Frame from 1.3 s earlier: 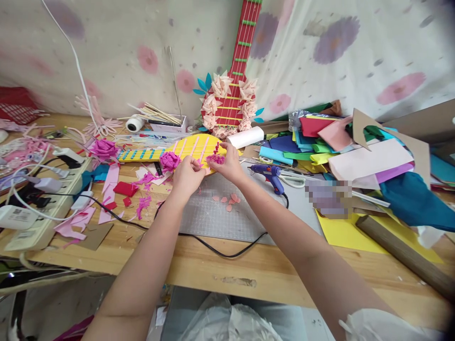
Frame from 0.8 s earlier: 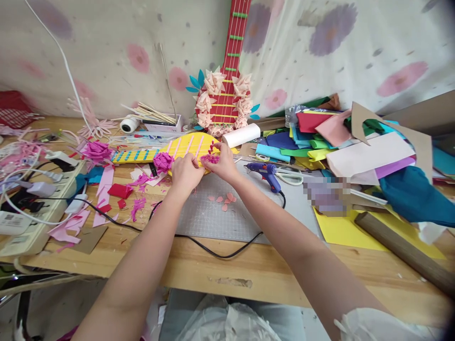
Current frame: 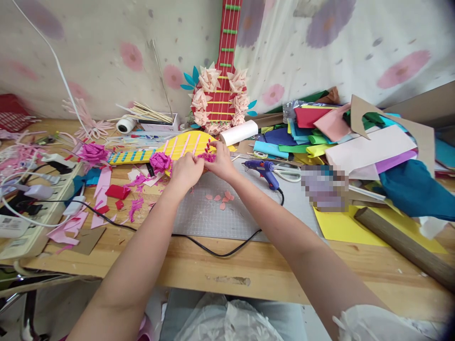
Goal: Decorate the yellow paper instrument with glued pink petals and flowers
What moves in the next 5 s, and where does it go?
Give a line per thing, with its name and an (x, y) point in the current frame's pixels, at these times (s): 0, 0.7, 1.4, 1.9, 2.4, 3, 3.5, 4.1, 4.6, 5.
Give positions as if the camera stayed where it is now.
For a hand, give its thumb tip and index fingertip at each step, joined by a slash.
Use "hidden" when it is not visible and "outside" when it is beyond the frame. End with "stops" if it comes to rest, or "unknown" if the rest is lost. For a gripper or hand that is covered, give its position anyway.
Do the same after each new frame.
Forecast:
small pink paper petal: hidden hidden hidden hidden (225, 194) (227, 188) (226, 185) (226, 181) stops
left hand: (198, 160)/(197, 162) (194, 157)/(195, 161) (198, 158)/(196, 161) (229, 193)/(226, 190) (229, 193)/(227, 191) (229, 189)/(222, 181) (227, 187)/(221, 181) (228, 186)/(227, 183) (226, 181)/(224, 181) (225, 182)/(223, 182)
right hand: (202, 160)/(208, 145) (200, 159)/(208, 145) (223, 165)/(229, 152) (254, 187)/(255, 190) (249, 191)/(251, 191) (230, 185)/(233, 180) (230, 184)/(233, 182) (235, 178)/(240, 176) (255, 194)/(259, 198) (256, 176)/(263, 176)

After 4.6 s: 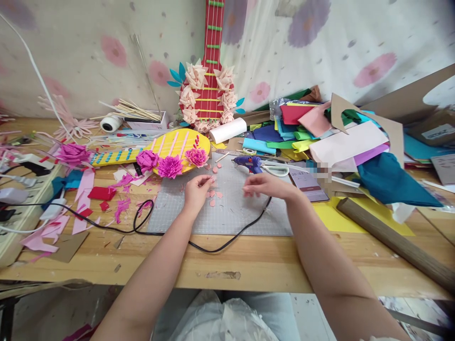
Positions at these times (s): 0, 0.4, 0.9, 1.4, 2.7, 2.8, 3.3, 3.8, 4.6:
blue hot glue gun: (252, 164) (252, 163) (244, 177) (243, 176) (242, 175) (242, 176) (251, 167) stops
small pink paper petal: (214, 178) (213, 179) (214, 179) (213, 179) (213, 179) (213, 179) (213, 180) (204, 167) (148, 138)
left hand: (215, 178)/(213, 178) (214, 179)/(212, 179) (215, 179)/(213, 180) (215, 180)/(213, 180) (215, 181)/(213, 181) (215, 181)/(213, 181) (216, 180)/(213, 181) (203, 171)/(200, 170) (149, 143)/(144, 135)
right hand: (243, 189)/(248, 193) (245, 173)/(251, 173) (237, 184)/(242, 186) (237, 183)/(241, 187) (236, 184)/(239, 185) (236, 184)/(239, 184) (244, 174)/(247, 176) (245, 171)/(254, 168) (187, 164)/(180, 145)

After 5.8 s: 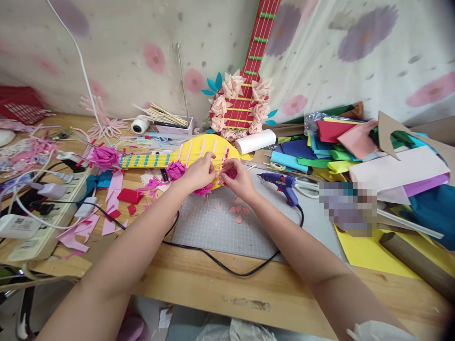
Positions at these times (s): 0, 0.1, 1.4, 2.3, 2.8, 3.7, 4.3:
blue hot glue gun: (282, 183) (282, 183) (282, 183) (282, 183) (282, 183) (283, 181) (292, 180)
left hand: (214, 172)/(216, 158) (215, 172)/(217, 159) (212, 160)/(211, 159) (237, 194)/(238, 192) (239, 199)/(236, 199) (237, 195)/(231, 193) (234, 193)/(230, 189)
right hand: (222, 175)/(222, 166) (222, 175)/(222, 166) (221, 173)/(222, 166) (252, 188)/(252, 188) (287, 217)/(289, 218) (278, 189)/(281, 190) (285, 189)/(285, 188)

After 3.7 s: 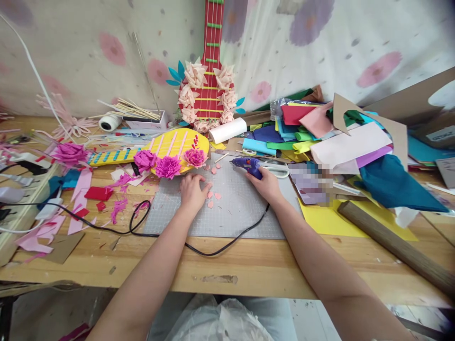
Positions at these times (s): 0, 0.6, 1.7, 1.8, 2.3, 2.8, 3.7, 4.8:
blue hot glue gun: (250, 165) (256, 163) (256, 163) (255, 163) (241, 179) (238, 181) (238, 180) (248, 162)
right hand: (247, 174)/(251, 175) (251, 172)/(254, 172) (251, 173)/(253, 173) (250, 173)/(251, 172) (234, 186)/(234, 185) (231, 188)/(229, 183) (231, 187)/(231, 185) (241, 166)/(246, 170)

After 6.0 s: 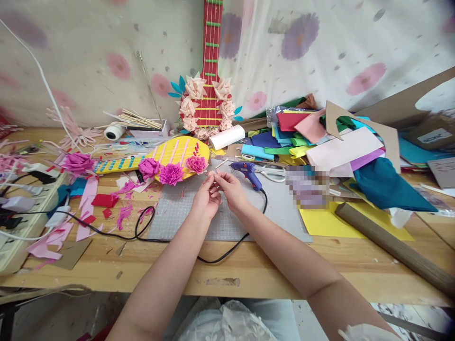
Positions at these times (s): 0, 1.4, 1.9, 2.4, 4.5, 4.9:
small pink paper petal: (213, 173) (207, 170) (204, 169) (205, 168) hidden hidden
left hand: (214, 175)/(213, 175) (201, 160)/(197, 143) (201, 160)/(197, 144) (200, 160)/(196, 144) (121, 164)/(117, 160) (134, 167)/(131, 168)
right hand: (213, 174)/(216, 179) (210, 169)/(213, 165) (207, 167)/(211, 164) (209, 165)/(211, 162) (205, 154)/(206, 153) (207, 172)/(208, 163)

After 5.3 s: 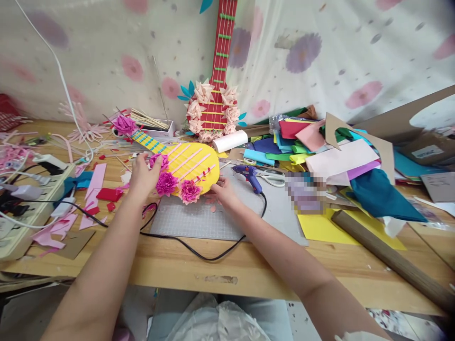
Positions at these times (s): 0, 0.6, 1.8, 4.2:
left hand: (160, 159)/(152, 156) (186, 184)/(189, 184) (202, 184)/(203, 181) (132, 158)/(137, 161)
right hand: (209, 186)/(216, 180) (199, 179)/(197, 168) (228, 190)/(226, 192) (216, 167)/(214, 171)

